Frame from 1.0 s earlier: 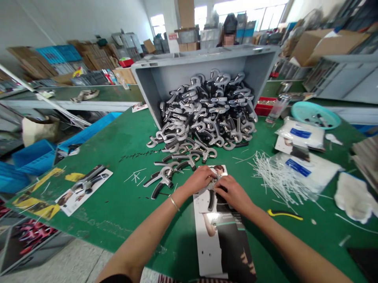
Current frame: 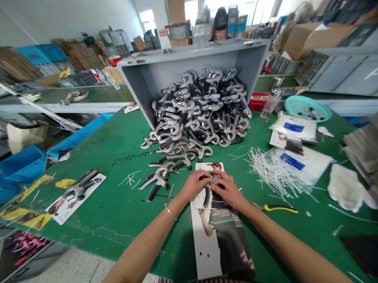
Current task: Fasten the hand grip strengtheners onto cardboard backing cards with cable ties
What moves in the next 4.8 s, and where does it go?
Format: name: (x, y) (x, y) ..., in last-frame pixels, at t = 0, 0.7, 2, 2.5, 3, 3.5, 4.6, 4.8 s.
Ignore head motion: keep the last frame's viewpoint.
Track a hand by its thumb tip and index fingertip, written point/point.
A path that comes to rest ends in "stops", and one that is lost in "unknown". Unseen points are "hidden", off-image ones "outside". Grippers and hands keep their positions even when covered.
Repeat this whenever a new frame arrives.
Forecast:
printed cardboard backing card: (213, 194) (212, 194) (211, 193) (210, 187) stops
left hand: (210, 179)/(211, 179) (209, 179)/(210, 180) (211, 177)/(210, 182) (216, 195)/(215, 200) (202, 203)/(199, 201) (195, 202)/(198, 205) (204, 199)/(205, 200) (203, 200)/(204, 199)
right hand: (212, 186)/(213, 189) (211, 186)/(212, 189) (214, 182)/(211, 178) (213, 182)/(211, 181) (212, 207)/(214, 207) (207, 199)/(205, 201) (212, 197)/(213, 200) (213, 196)/(213, 199)

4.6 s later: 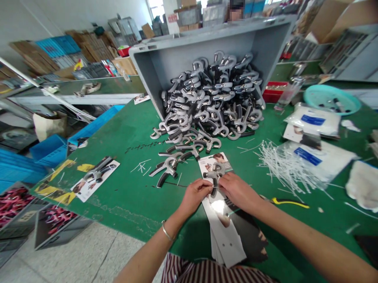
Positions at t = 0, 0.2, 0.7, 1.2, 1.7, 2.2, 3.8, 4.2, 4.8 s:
grey and black hand grip strengthener: (216, 175) (215, 175) (214, 174) (214, 175) (215, 174) (215, 174) (217, 172) (224, 178) (219, 173)
yellow and black cutting pliers: (274, 202) (274, 202) (274, 202) (274, 202) (274, 202) (274, 202) hidden (235, 206) (252, 209)
left hand: (212, 188)/(213, 188) (211, 188)/(212, 188) (211, 188)/(212, 187) (211, 187)/(212, 187) (213, 188)/(216, 189) (213, 188)/(213, 193) (210, 177)/(203, 169) (216, 184)/(207, 171) (216, 182)/(206, 173)

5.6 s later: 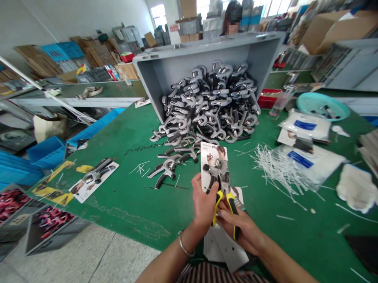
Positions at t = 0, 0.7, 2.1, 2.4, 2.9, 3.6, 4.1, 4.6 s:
grey and black hand grip strengthener: (216, 172) (217, 184) (217, 183) (203, 162) (208, 163) (194, 164) (134, 173) (77, 181)
printed cardboard backing card: (214, 172) (217, 181) (215, 185) (205, 164) (214, 164) (198, 163) (136, 173) (76, 183)
yellow and black cutting pliers: (225, 198) (235, 204) (232, 199) (228, 209) (218, 209) (205, 206) (236, 203) (257, 201)
left hand: (215, 182)/(203, 174) (210, 191)/(202, 177) (210, 185)/(203, 177) (197, 172)/(194, 168) (203, 177)/(201, 172) (195, 180)/(192, 174) unknown
right hand: (225, 213)/(216, 197) (240, 212)/(232, 213) (232, 206)/(233, 205) (230, 218)/(218, 223) (222, 214)/(206, 222) (217, 209)/(209, 220) unknown

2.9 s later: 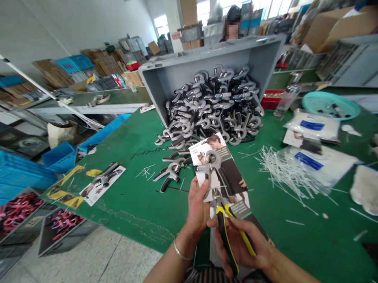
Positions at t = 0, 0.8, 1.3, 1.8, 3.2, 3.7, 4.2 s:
grey and black hand grip strengthener: (211, 166) (198, 167) (140, 177) (88, 186) stops
printed cardboard backing card: (218, 167) (202, 166) (142, 178) (86, 188) stops
yellow and black cutting pliers: (223, 212) (214, 209) (242, 206) (265, 203) (278, 214) stops
printed cardboard backing card: (239, 222) (239, 222) (239, 222) (239, 222) (239, 222) (233, 217) (216, 204)
white cable tie: hidden hidden hidden hidden (265, 187) (253, 195) (248, 187)
left hand: (207, 180)/(205, 175) (199, 183)/(197, 177) unknown
right hand: (228, 218)/(211, 225) (222, 212)/(214, 224) unknown

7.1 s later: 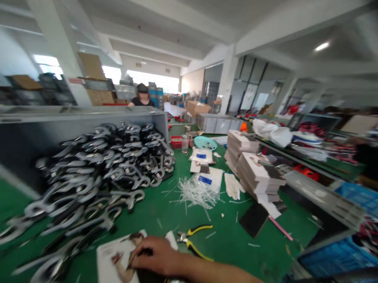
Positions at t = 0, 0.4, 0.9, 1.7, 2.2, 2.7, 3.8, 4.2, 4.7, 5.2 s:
printed cardboard backing card: (127, 259) outside (122, 281) (127, 263) outside outside outside outside outside outside
white cable tie: hidden (131, 267) (137, 261) hidden hidden hidden hidden hidden hidden hidden
white cable tie: hidden hidden hidden (181, 186) (163, 212) (148, 223) (143, 244) (145, 242) (138, 250) (142, 249)
right hand: (132, 266)/(132, 262) (137, 269)/(132, 278) (139, 261)/(141, 269) (181, 186)/(181, 188) (160, 204)/(163, 207) (150, 214)/(147, 214) (139, 247)/(141, 252) (140, 248)/(142, 252) (133, 256)/(135, 259) (136, 256)/(138, 260)

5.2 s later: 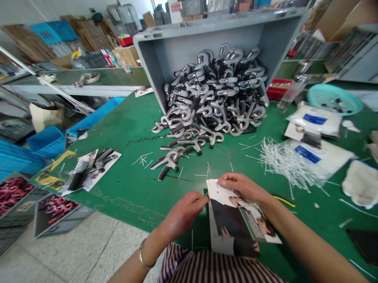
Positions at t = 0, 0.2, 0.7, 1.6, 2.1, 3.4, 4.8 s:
printed cardboard backing card: (240, 212) (245, 213) (237, 212) (233, 213) (231, 219) (228, 201) (224, 195)
grey and black hand grip strengthener: (213, 137) (213, 137) (213, 137) (213, 137) (213, 137) (220, 172) (219, 179)
white cable tie: (225, 181) (235, 189) (228, 178) (226, 185) hidden hidden hidden
left hand: (202, 209)/(214, 201) (208, 206)/(216, 203) (212, 200)/(220, 198) (213, 198)/(216, 196) (211, 191)/(207, 183) (211, 176)/(209, 165) (222, 171)/(225, 170)
right hand: (222, 183)/(220, 185) (222, 183)/(220, 185) (225, 181)/(223, 182) (225, 187)/(220, 188) (216, 201)/(218, 202) (237, 172)/(239, 170) (222, 179)/(222, 181)

